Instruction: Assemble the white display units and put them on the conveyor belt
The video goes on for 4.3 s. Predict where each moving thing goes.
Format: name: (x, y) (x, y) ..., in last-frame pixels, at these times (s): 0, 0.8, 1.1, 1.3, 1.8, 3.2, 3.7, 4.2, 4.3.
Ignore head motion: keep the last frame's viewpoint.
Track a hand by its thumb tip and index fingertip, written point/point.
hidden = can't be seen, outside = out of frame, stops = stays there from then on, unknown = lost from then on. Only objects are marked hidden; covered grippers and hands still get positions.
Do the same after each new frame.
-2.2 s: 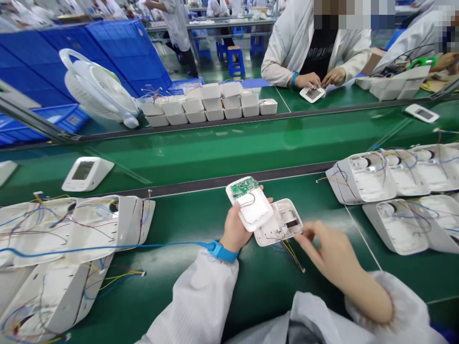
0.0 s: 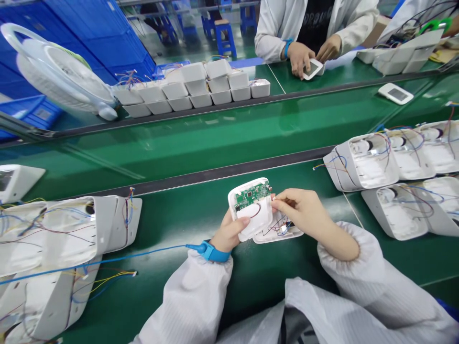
white display front panel with circuit board: (252, 207) (260, 210) (258, 209) (259, 211) (260, 212) (254, 204) (251, 204) stops
left hand: (253, 219)/(263, 197) (263, 221)/(268, 203) (262, 221)/(268, 201) (262, 223)/(268, 203) (263, 223)/(270, 207) (264, 231)/(259, 190) (259, 229)/(253, 186) (257, 229)/(258, 192) (257, 228)/(259, 192)
right hand: (271, 203)/(273, 209) (268, 206)/(273, 215) (269, 204)/(273, 207) (267, 208)/(269, 183) (268, 207)/(267, 187) (274, 210)/(273, 213) (264, 206)/(266, 208) stops

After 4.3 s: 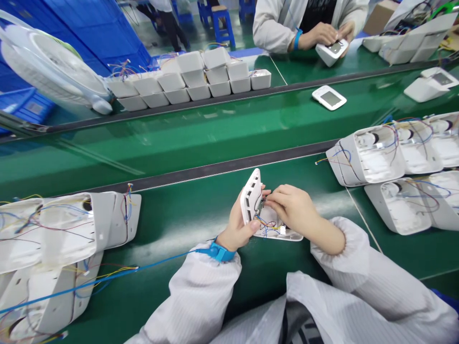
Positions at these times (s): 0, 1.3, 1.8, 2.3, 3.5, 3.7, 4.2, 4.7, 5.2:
white display front panel with circuit board: (251, 198) (256, 197) (258, 198) (258, 197) (281, 218) (281, 217) (281, 207) (274, 209) (276, 211)
white base housing with wires: (277, 223) (277, 223) (277, 223) (277, 223) (283, 226) (284, 224) (281, 212) (270, 199) (273, 201)
left hand: (259, 224)/(261, 188) (265, 220)/(265, 188) (267, 221)/(263, 185) (268, 222)/(264, 185) (281, 254)/(287, 203) (282, 256)/(285, 199) (286, 230)/(277, 190) (265, 205)/(267, 194) (269, 209)/(270, 197)
right hand: (266, 201)/(267, 204) (278, 199)/(278, 193) (272, 215)/(271, 205) (276, 217)/(270, 221) (272, 188)/(267, 184) (277, 182)/(272, 181) (278, 182)/(277, 172) (279, 190)/(273, 175) (277, 192)/(277, 184)

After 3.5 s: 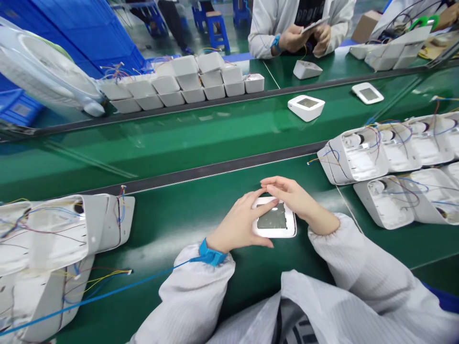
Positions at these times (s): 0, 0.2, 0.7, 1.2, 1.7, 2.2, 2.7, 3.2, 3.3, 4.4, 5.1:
white display front panel with circuit board: (274, 217) (274, 216) (273, 206) (264, 209) (267, 212) (265, 211) (261, 206) (252, 181) (253, 182) (253, 203) (257, 180)
white base housing with wires: (275, 223) (275, 221) (273, 210) (261, 199) (263, 200) (260, 198) (256, 194) (252, 169) (250, 168) (251, 195) (256, 176)
left hand: (274, 252)/(279, 202) (276, 254)/(278, 198) (279, 228)/(270, 190) (258, 204)/(260, 194) (262, 208)/(263, 197) (255, 201)/(257, 192) (250, 199)/(253, 190) (232, 188)/(237, 179) (238, 189)/(240, 179) (257, 202)/(237, 186) (253, 197)/(233, 174)
right hand: (264, 188)/(260, 184) (269, 181)/(265, 180) (270, 181)/(269, 172) (271, 189)/(265, 175) (269, 191)/(269, 184) (271, 187)/(267, 172) (266, 189)/(264, 182) (263, 194)/(261, 184) (269, 189)/(266, 175) (262, 204)/(257, 190) (274, 179)/(271, 172)

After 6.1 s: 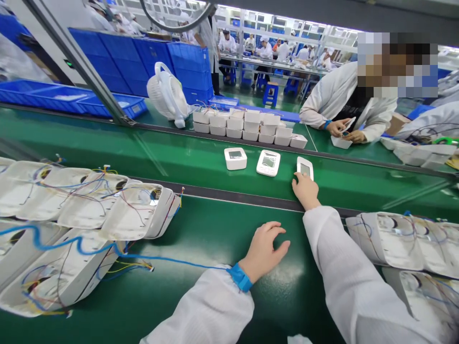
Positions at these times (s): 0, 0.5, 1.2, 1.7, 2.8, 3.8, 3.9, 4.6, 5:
white display front panel with circuit board: (305, 170) (294, 234) (425, 280) (368, 269) (311, 248) (312, 244) (312, 245) stops
white base housing with wires: (422, 306) (422, 306) (430, 304) (329, 291) (309, 274) stops
left hand: (286, 244)/(287, 234) (279, 229)/(281, 221) (285, 238)/(288, 231) (280, 235)/(291, 231) (289, 250)/(297, 237) (288, 254)/(295, 236) (288, 254)/(296, 236) (287, 259)/(287, 243) (289, 258)/(289, 243)
right hand: (294, 181)/(295, 175) (289, 233)/(286, 220) (402, 312)/(415, 308) (304, 318)/(299, 293) (321, 274)/(305, 272) (302, 239)/(300, 242) (303, 240)/(300, 244) (296, 244)/(296, 249) (298, 245)/(296, 249)

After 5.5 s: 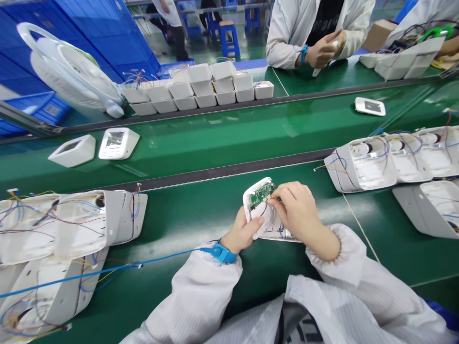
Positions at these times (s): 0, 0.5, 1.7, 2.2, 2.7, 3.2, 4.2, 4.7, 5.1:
white display front panel with circuit board: (259, 205) (258, 206) (269, 196) (267, 196) (260, 202) (254, 201) (259, 201) (264, 204) (260, 203)
left hand: (263, 217)/(265, 200) (262, 218)/(267, 200) (244, 206)/(259, 192) (277, 218)/(261, 182) (270, 230)/(258, 185) (261, 227)/(256, 186) (265, 227)/(263, 189) (271, 230)/(269, 189) (268, 229)/(263, 188)
right hand: (270, 198)/(273, 201) (269, 199)/(274, 199) (278, 199)/(278, 197) (274, 202)/(270, 195) (279, 207)/(277, 210) (265, 206)/(268, 204) (269, 205)/(267, 208) stops

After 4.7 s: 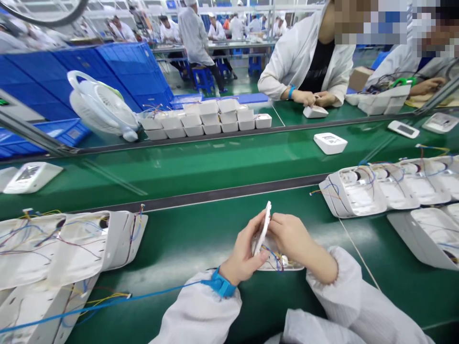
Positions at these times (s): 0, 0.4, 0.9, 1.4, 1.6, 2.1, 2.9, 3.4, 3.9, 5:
white display front panel with circuit board: (263, 229) (258, 228) (259, 228) (260, 228) (260, 228) (271, 236) (281, 248) (278, 237) (273, 240) (267, 233)
white base housing with wires: (280, 255) (280, 255) (280, 255) (280, 255) (280, 255) (280, 255) (281, 258) (278, 244) (268, 230) (270, 223)
left hand: (269, 257)/(267, 214) (265, 256)/(262, 213) (265, 254)/(260, 213) (265, 254)/(262, 214) (265, 254)/(262, 213) (277, 262)/(269, 218) (282, 286)/(284, 234) (279, 257)/(274, 221) (263, 230)/(266, 224) (256, 225)/(258, 219)
right hand: (266, 228)/(267, 233) (268, 228)/(266, 229) (277, 228)/(277, 228) (273, 251)/(284, 258) (273, 251)/(279, 259) (276, 234)/(273, 236) (276, 216)/(271, 214) (276, 210)/(275, 199) (274, 221)/(270, 206) (273, 214)/(272, 201)

